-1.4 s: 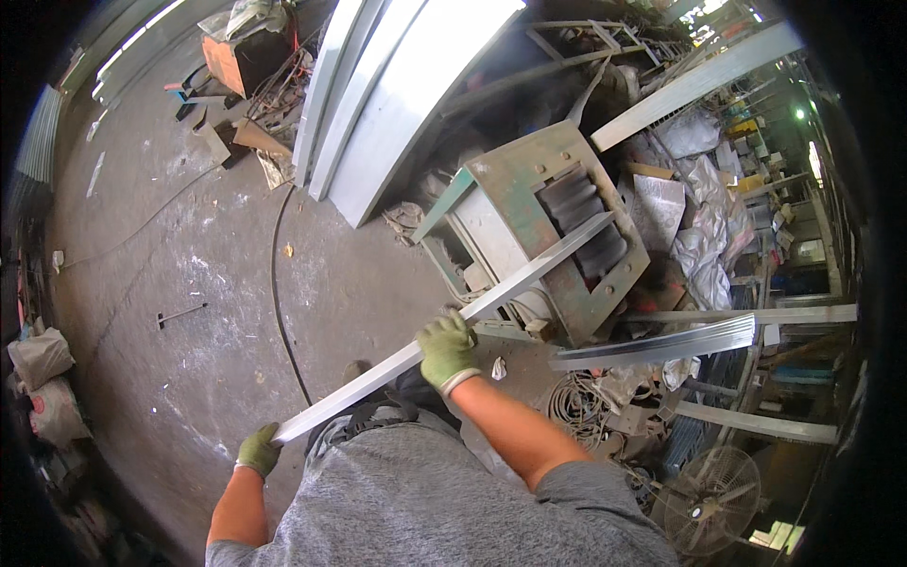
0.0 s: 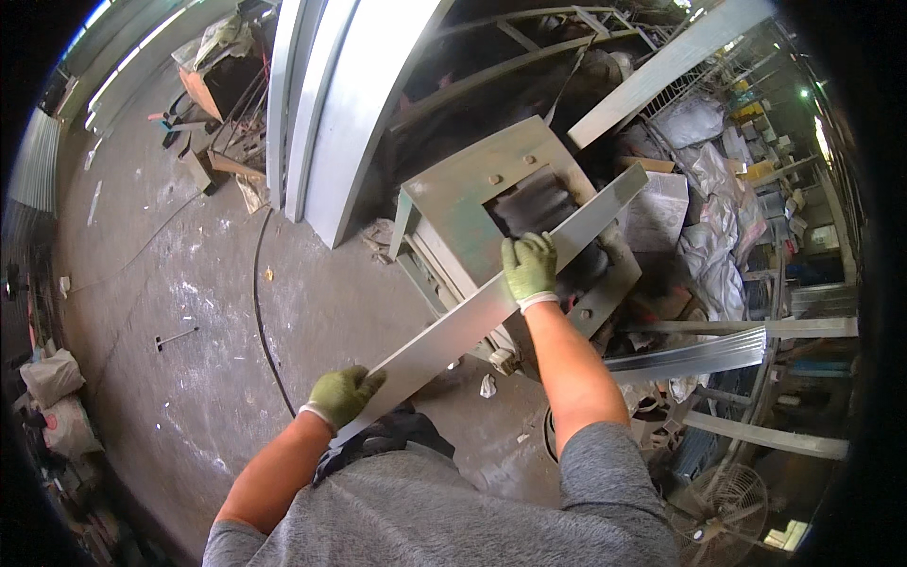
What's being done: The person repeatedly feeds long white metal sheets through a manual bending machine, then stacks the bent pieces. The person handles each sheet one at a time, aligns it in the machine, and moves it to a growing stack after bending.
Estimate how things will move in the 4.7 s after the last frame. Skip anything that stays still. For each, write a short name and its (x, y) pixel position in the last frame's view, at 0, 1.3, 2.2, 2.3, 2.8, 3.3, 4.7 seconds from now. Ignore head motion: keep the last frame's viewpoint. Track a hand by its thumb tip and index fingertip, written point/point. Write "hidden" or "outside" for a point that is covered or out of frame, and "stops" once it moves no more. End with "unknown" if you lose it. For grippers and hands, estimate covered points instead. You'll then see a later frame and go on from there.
long flat silver-white metal bar: (465, 326) (392, 377) (409, 357) (410, 357) (423, 338) (452, 315) (454, 322)
left hand: (383, 377)/(367, 384) (242, 447)/(246, 458) (280, 432)/(277, 435) (270, 439)/(269, 441) (287, 415)/(280, 424) (322, 424)/(332, 401) (313, 431)/(313, 413)
right hand: (506, 241)/(512, 252) (330, 381)/(343, 383) (386, 337)/(396, 341) (369, 351)/(379, 354) (373, 344)/(392, 346) (419, 278)/(438, 297) (389, 330)/(406, 339)

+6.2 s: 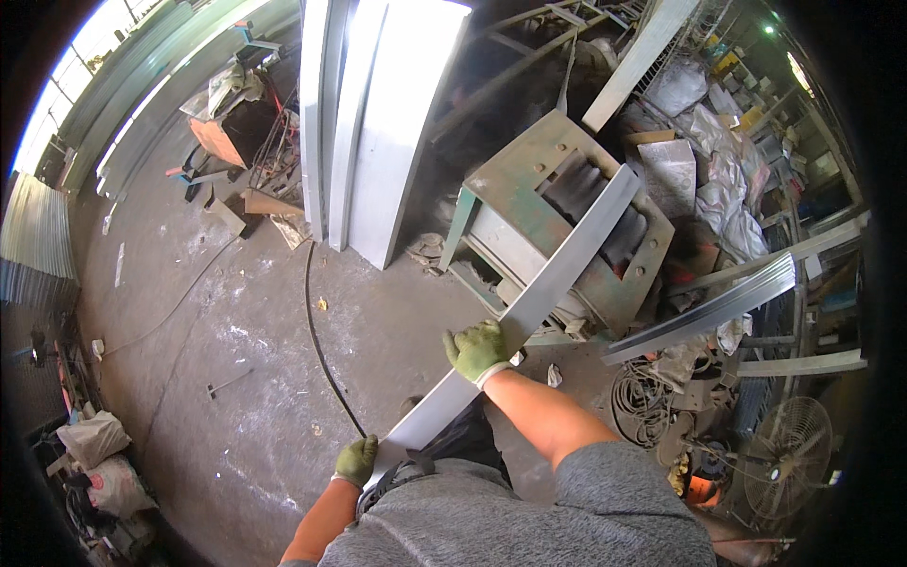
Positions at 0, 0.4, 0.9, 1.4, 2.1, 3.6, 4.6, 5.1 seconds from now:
long flat silver-white metal bar: (493, 347) (465, 381) (536, 307) (496, 344) (511, 314) (513, 249) (372, 137) (365, 121)
left hand: (374, 439)/(374, 447) (332, 478)/(331, 489) (427, 385)/(421, 391) (348, 446)/(350, 460) (351, 425)/(342, 425) (481, 309)/(444, 254) (390, 184)/(370, 160) (385, 165)/(365, 145)
right hand: (447, 335)/(461, 347) (392, 400)/(408, 408) (510, 265)/(525, 278) (425, 365)/(442, 375) (536, 313)/(556, 293) (507, 254)/(493, 256) (494, 253)/(495, 250) (497, 270)/(499, 273)

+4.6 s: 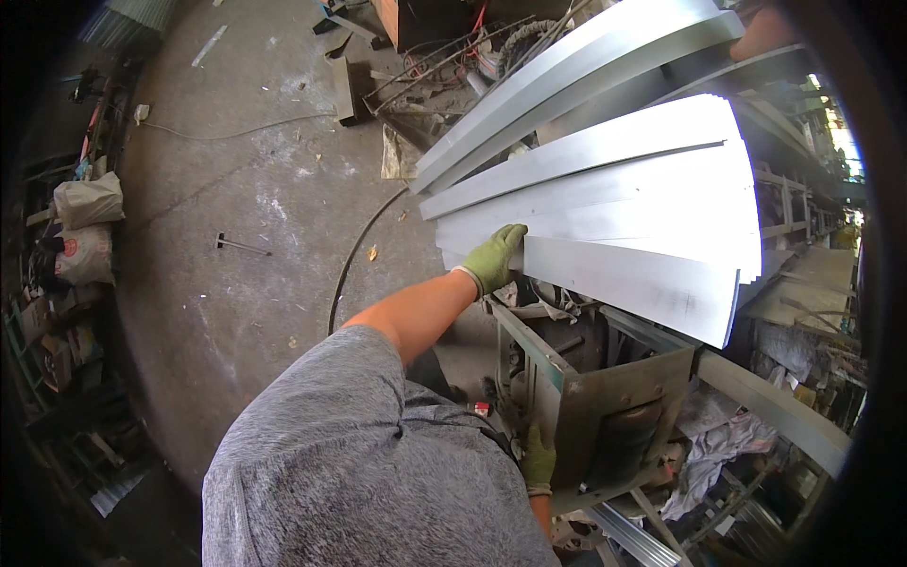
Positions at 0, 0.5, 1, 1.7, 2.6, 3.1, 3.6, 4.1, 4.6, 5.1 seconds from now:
long flat silver-white metal bar: (546, 259) (557, 222) (589, 194) (592, 238) (592, 238) (592, 238) hidden hidden hidden hidden
long flat grey metal bar: hidden hidden hidden hidden hidden (611, 503) (611, 503) (619, 503) (606, 515) (575, 536)
left hand: (517, 273)/(523, 229) (531, 244)/(533, 202) (533, 227)/(527, 181) (534, 263)/(537, 244) (408, 343)/(406, 323) (440, 352)/(438, 336) (390, 404)/(383, 393) (379, 433)/(369, 417) (375, 427)/(368, 409) (409, 439)/(418, 413)
right hand: (528, 427)/(533, 416) (520, 427)/(520, 421) (517, 421)/(517, 417) (498, 441)/(500, 437) (461, 484)/(461, 480) (506, 508)/(503, 510) (613, 525)/(608, 538) (644, 528)/(636, 542) (623, 544)/(626, 550) outside

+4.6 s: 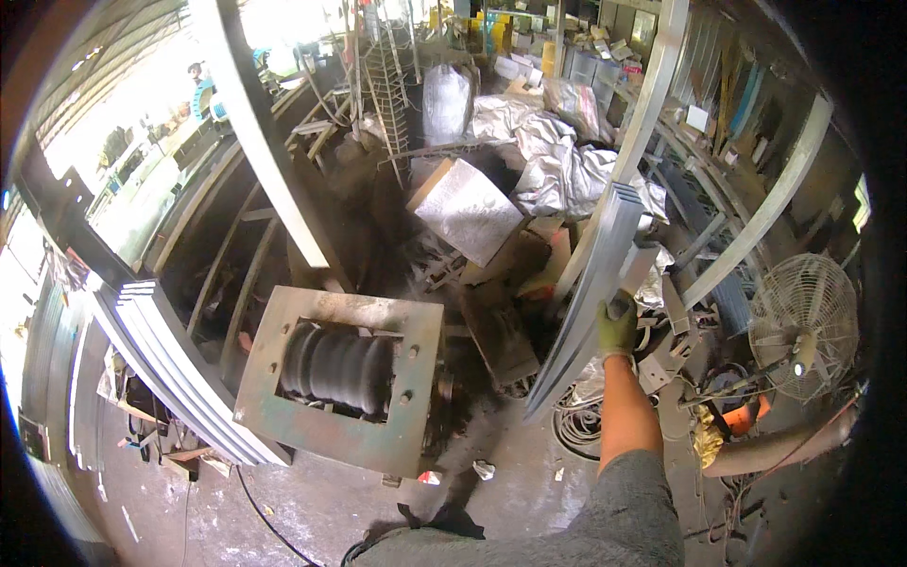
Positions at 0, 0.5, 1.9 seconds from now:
long flat grey metal bar: (602, 323) (562, 397) (343, 450)
left hand: outside (322, 555)/(308, 537) outside
right hand: (601, 303)/(622, 292) (523, 436)/(555, 399) (300, 423)/(318, 421)

